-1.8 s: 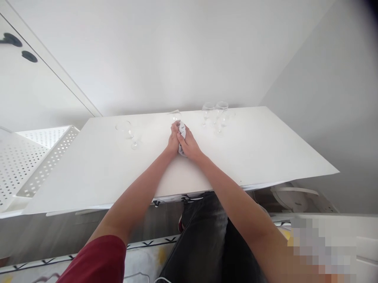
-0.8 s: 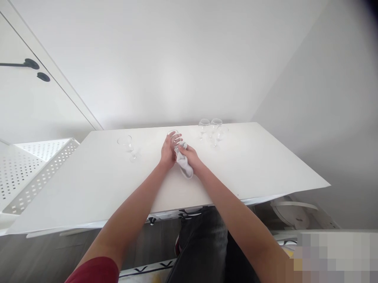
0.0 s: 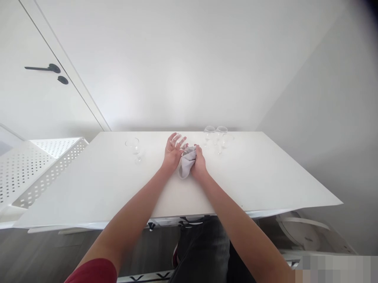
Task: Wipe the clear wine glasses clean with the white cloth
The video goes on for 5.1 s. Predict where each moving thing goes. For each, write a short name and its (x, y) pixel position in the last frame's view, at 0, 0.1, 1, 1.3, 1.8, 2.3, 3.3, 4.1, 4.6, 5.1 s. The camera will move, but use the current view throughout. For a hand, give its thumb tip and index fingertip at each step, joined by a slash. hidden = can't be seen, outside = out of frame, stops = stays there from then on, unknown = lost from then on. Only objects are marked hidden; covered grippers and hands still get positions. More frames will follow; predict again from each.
white cloth: (187, 163) (188, 162) (193, 156) (194, 154) (199, 162) (207, 168) (205, 165) (203, 167) (203, 165) (197, 165)
clear wine glass: (179, 145) (181, 144) (181, 145) (179, 146) (184, 146) (187, 147) (212, 148) (209, 144) stops
clear wine glass: (134, 149) (134, 149) (134, 149) (134, 149) (134, 149) (134, 149) (134, 149) (134, 149) (133, 150) (167, 163)
left hand: (179, 142)/(176, 134) (183, 143)/(179, 134) (182, 142)/(182, 135) (179, 141)/(178, 133) (187, 146)/(184, 137) (190, 147)/(186, 137) (182, 143)/(185, 147) (119, 164)/(123, 162) (129, 152)/(137, 150) (172, 163)/(169, 154)

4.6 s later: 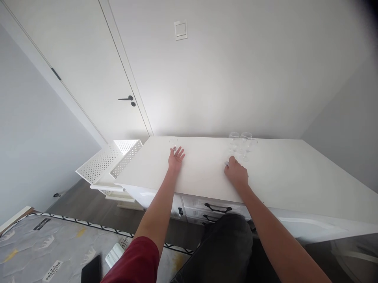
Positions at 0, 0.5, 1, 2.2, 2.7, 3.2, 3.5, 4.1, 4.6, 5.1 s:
white cloth: (227, 164) (221, 161) (209, 169) (208, 170) (209, 168) (210, 170) (204, 172) (228, 163) (228, 163) (220, 160)
clear wine glass: (174, 147) (197, 157) (197, 157) (201, 158) (204, 158) (204, 160) (202, 161) (215, 157) (221, 168) (216, 158)
left hand: (172, 148)/(177, 147) (201, 156)/(199, 151) (201, 155)/(198, 152) (204, 158)/(202, 152) (204, 157)/(205, 154) (203, 157)/(205, 154) (205, 157)/(204, 157) (212, 161)/(211, 154) (214, 166)/(216, 167) (213, 163)/(212, 167)
right hand: (230, 167)/(230, 164) (225, 159)/(224, 157) (209, 163)/(205, 156) (207, 170)/(203, 154) (208, 170)/(203, 157) (210, 169)/(205, 156) (204, 174)/(201, 170) (229, 158)/(228, 157) (229, 157)/(228, 155) (226, 157)/(219, 153)

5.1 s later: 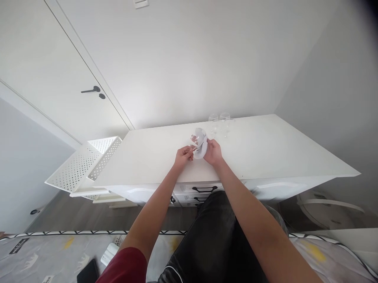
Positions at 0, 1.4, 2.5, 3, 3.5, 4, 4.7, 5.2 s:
white cloth: (200, 144) (198, 145) (210, 145) (198, 149) (198, 155) (196, 154) (202, 149) (206, 151)
clear wine glass: (197, 143) (193, 144) (205, 147) (198, 144) (189, 145) (189, 140) (190, 145) (192, 146)
left hand: (193, 148)/(194, 153) (193, 149)/(194, 154) (200, 155)/(198, 159) (198, 151)/(197, 154) (187, 144)/(189, 139) (194, 141)/(190, 134) (199, 144)/(186, 139) (201, 143)/(190, 141)
right hand: (206, 141)/(199, 137) (207, 143)/(204, 140) (209, 139)/(207, 139) (201, 143)/(198, 138) (198, 146)/(196, 149) (195, 147)/(200, 149) (206, 137)/(202, 141) (207, 139)/(208, 147)

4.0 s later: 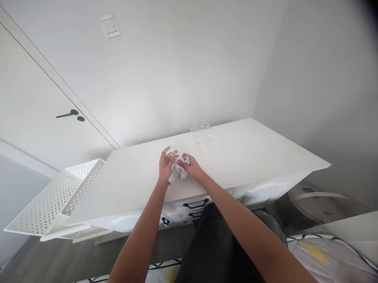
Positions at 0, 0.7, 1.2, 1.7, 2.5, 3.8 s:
white cloth: (179, 170) (186, 163) (190, 165) (189, 163) (188, 177) (227, 157)
clear wine glass: (172, 155) (173, 161) (175, 161) (175, 161) (200, 149) (211, 148)
left hand: (175, 156)/(172, 149) (180, 160)/(167, 155) (182, 158)/(172, 157) (182, 156)/(173, 154) (207, 155)/(198, 142) (167, 177)/(164, 184)
right hand: (177, 163)/(184, 163) (188, 151)/(185, 154) (189, 153)/(192, 160) (189, 153)/(192, 160) (185, 171)/(191, 175) (228, 159)/(228, 159)

